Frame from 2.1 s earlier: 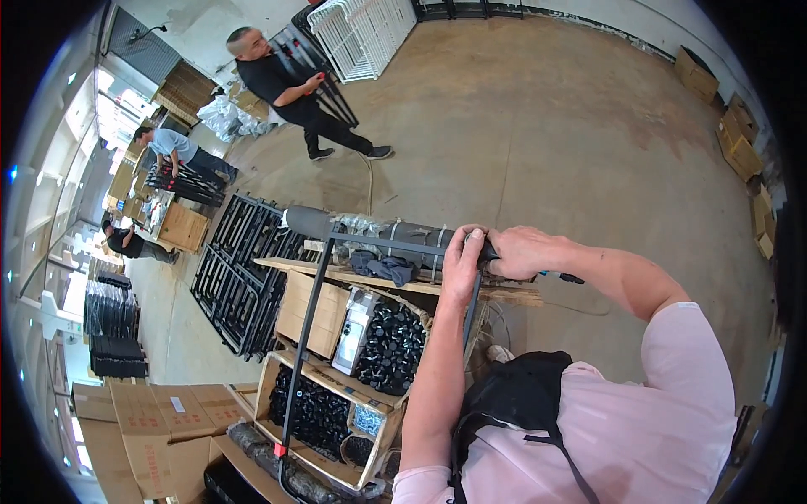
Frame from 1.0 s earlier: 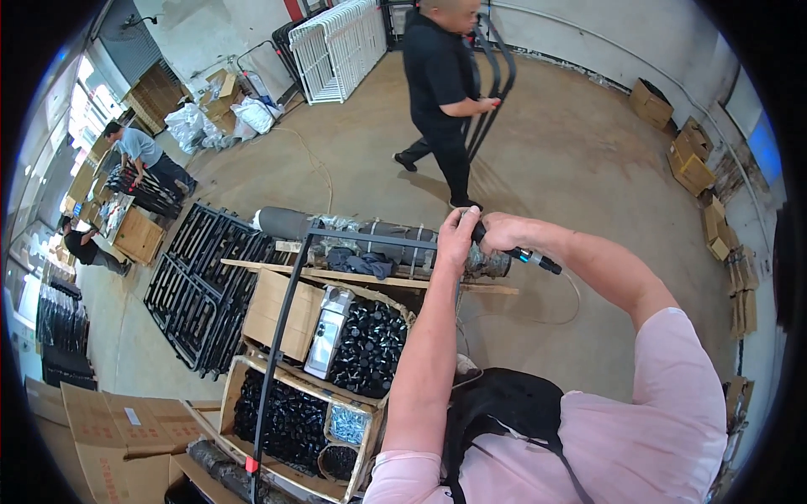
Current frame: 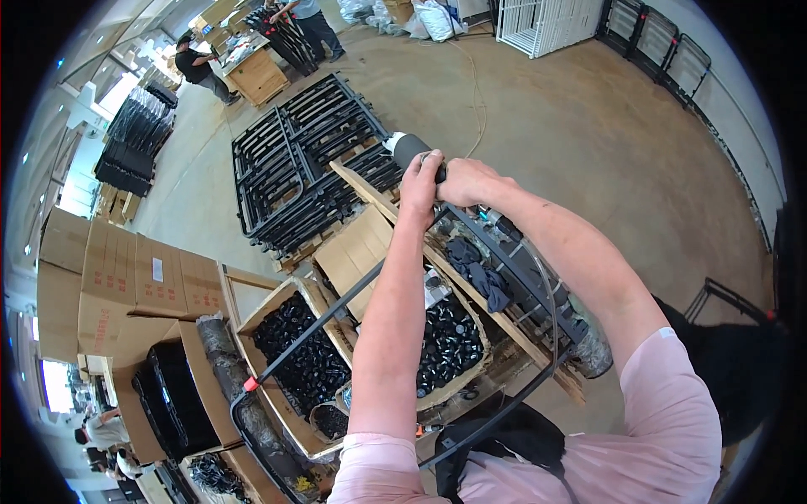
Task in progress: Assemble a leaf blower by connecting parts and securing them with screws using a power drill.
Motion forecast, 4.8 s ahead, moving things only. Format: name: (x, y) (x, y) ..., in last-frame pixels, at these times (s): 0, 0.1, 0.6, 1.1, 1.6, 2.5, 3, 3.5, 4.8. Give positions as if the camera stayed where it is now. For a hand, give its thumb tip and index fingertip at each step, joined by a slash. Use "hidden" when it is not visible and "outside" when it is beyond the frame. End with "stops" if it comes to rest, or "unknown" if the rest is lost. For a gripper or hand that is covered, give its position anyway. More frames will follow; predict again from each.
black pneumatic drill: (445, 180) (444, 177) (441, 195) (456, 183) (375, 313) (300, 418) (297, 417) (293, 407) (294, 411)
left hand: (435, 151)/(443, 154) (436, 152)/(444, 156) (428, 167)/(425, 162) (430, 157)/(414, 165) (346, 314)/(378, 316) (285, 407)/(292, 409) stops
right hand: (449, 195)/(456, 194) (450, 196)/(456, 196) (414, 197)/(420, 198) (447, 185)/(448, 187) (389, 337)/(378, 293) (314, 430)/(296, 412) (313, 428)/(294, 409) (315, 423)/(294, 399) (314, 421)/(298, 411)

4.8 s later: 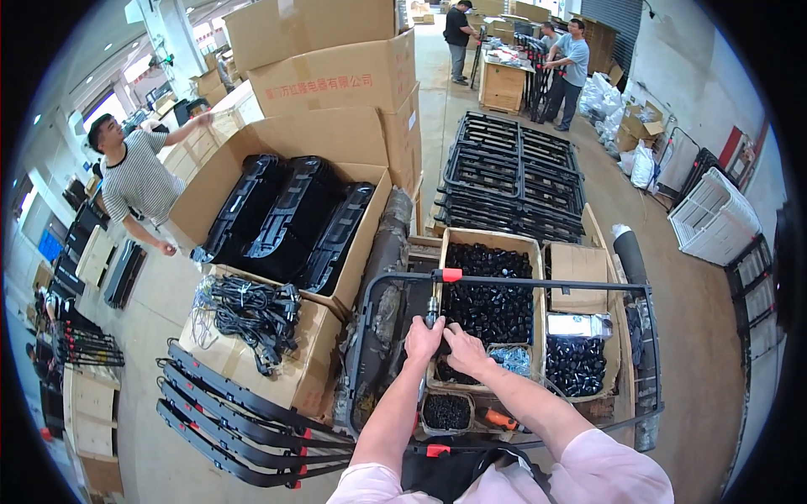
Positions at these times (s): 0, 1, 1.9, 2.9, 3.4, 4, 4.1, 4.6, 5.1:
black pneumatic drill: (438, 331) (449, 332) (448, 325) (447, 323) (446, 326) (453, 364) (458, 389) (426, 489) (417, 484)
left hand: (443, 318)/(422, 324) (455, 321)/(436, 325) (457, 320)/(435, 323) (457, 314)/(434, 317) (457, 317)/(435, 320) (462, 355)/(444, 360) (467, 381)/(454, 386) (434, 483)/(427, 487) (424, 476)/(417, 480)
right hand: (452, 354)/(446, 334) (457, 360)/(464, 336) (461, 354)/(467, 331) (461, 352)/(460, 331) (463, 354)/(460, 333) (469, 399)/(470, 375) (470, 426)/(474, 399) outside/(442, 490) outside/(433, 485)

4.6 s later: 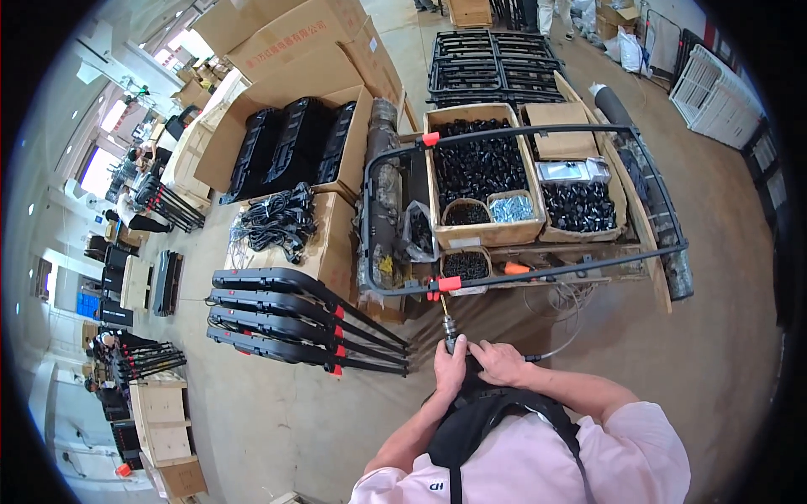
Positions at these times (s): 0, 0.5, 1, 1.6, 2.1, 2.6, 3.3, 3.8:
black pneumatic drill: (456, 346) (451, 343) (446, 332) (444, 327) (440, 335) (454, 332) (456, 327) (456, 325)
left hand: (462, 337)/(459, 346) (453, 332)/(450, 343) (449, 322)/(444, 333) (447, 319)/(442, 328) (446, 327)/(441, 337) (461, 325)/(455, 335) (462, 319)/(454, 329) (463, 316)/(455, 325)
right hand: (481, 373)/(472, 344) (464, 374)/(464, 342) (458, 364)/(462, 331) (460, 359)/(458, 342) (459, 365)/(457, 349) (471, 364)/(471, 338) (474, 359)/(475, 328) (473, 357)/(471, 336)

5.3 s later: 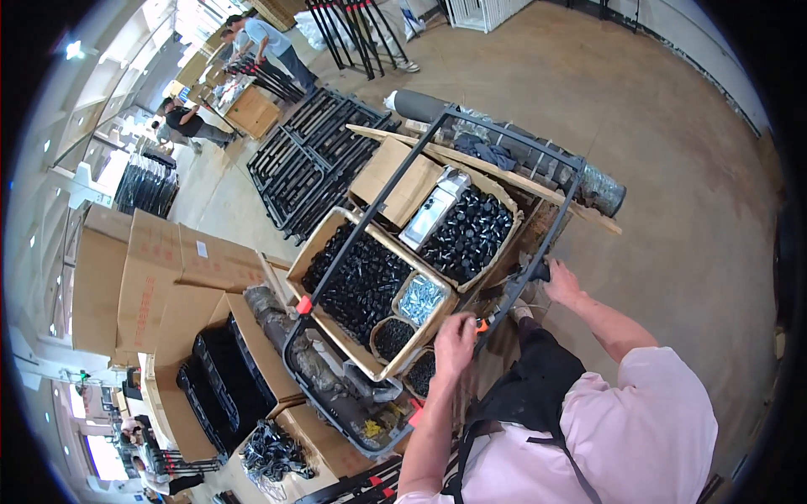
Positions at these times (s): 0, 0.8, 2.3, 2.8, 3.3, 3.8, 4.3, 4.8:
black pneumatic drill: (535, 271) (538, 247) stops
black tubular frame with red clips: (369, 214) (369, 214) (374, 209) (380, 204) (388, 187) (383, 194) (383, 197) (382, 200)
black screw-in foot knob: hidden (439, 256) (434, 116) stops
black screw-in foot knob: hidden hidden (498, 201) (582, 182) stops
left hand: (473, 320)/(471, 314) (448, 261)/(443, 261) (431, 122)/(432, 115) (433, 119)/(431, 110) (435, 118)/(437, 113) (436, 118)/(436, 113) (437, 118)/(439, 113) (443, 118)/(439, 113)
right hand: (546, 285)/(549, 257) (553, 275)/(554, 272) (496, 206)/(491, 206) (579, 193)/(576, 181) (590, 187)/(583, 175) (581, 182)/(585, 175) (579, 178)/(588, 173) (582, 178)/(599, 178)

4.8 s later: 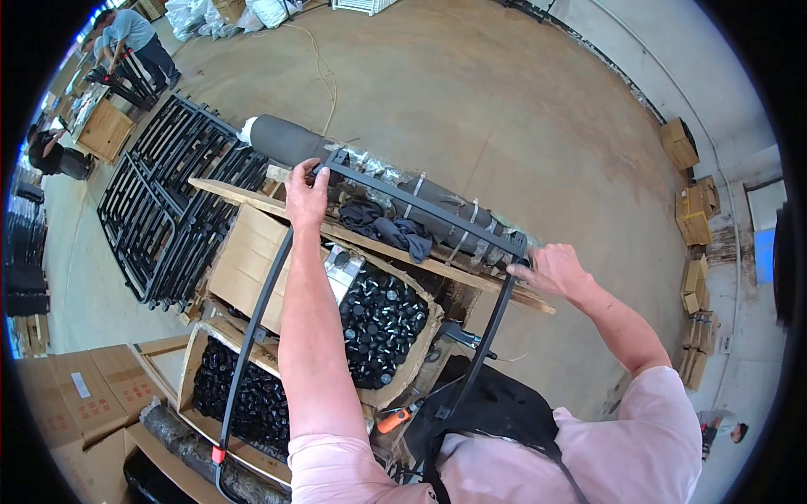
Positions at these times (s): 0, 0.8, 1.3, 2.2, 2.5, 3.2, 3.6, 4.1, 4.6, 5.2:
black screw-in foot knob: (314, 173) (314, 167) (316, 173) (316, 168) (316, 168) (316, 168) (313, 158) (310, 162) (307, 160) (316, 157)
left hand: (322, 171)/(315, 160) (318, 172)/(313, 158) (324, 173)/(317, 158) (261, 172)/(226, 173) (283, 182)/(242, 175) (296, 164)/(267, 171) (328, 168)/(310, 159) (326, 171)/(309, 165) (326, 168)/(309, 167) (337, 162)/(308, 158)
right hand: (521, 267)/(539, 263) (539, 268)/(537, 265) (544, 275)/(543, 267) (514, 268)/(535, 270) stops

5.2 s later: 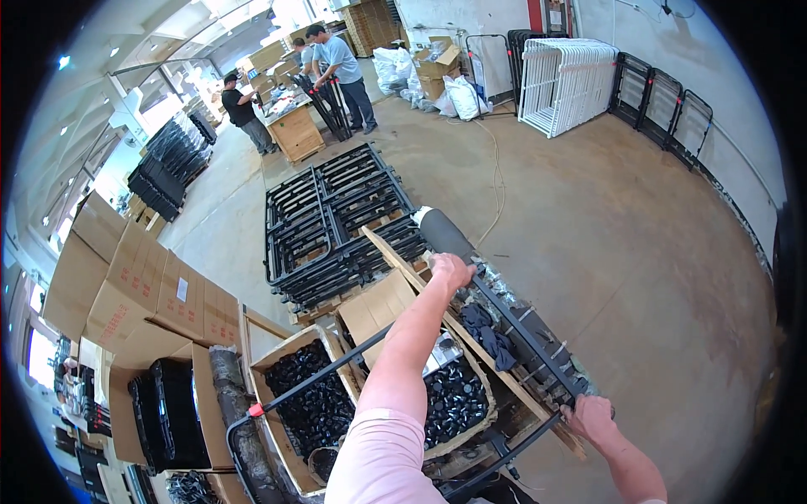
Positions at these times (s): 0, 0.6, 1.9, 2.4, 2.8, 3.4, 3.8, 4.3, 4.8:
black tubular frame with red clips: (363, 346) (359, 348) (360, 348) (339, 359) (344, 356) (273, 428) stops
black screw-in foot knob: (458, 263) (453, 262) (454, 265) (443, 283) hidden hidden hidden hidden hidden
left hand: (471, 274)/(452, 261) (459, 272)/(447, 267) (466, 275)/(449, 274) (464, 291)/(453, 286) (292, 437)/(291, 433) (196, 499)/outside outside outside outside
right hand: (564, 411)/(581, 411) (561, 411)/(579, 409) (562, 410)/(579, 407) (568, 396)/(581, 400) (576, 381)/(590, 383) (349, 486)/(374, 491) (422, 466)/(438, 458) (204, 503)/(212, 501) (226, 467)/(227, 478)

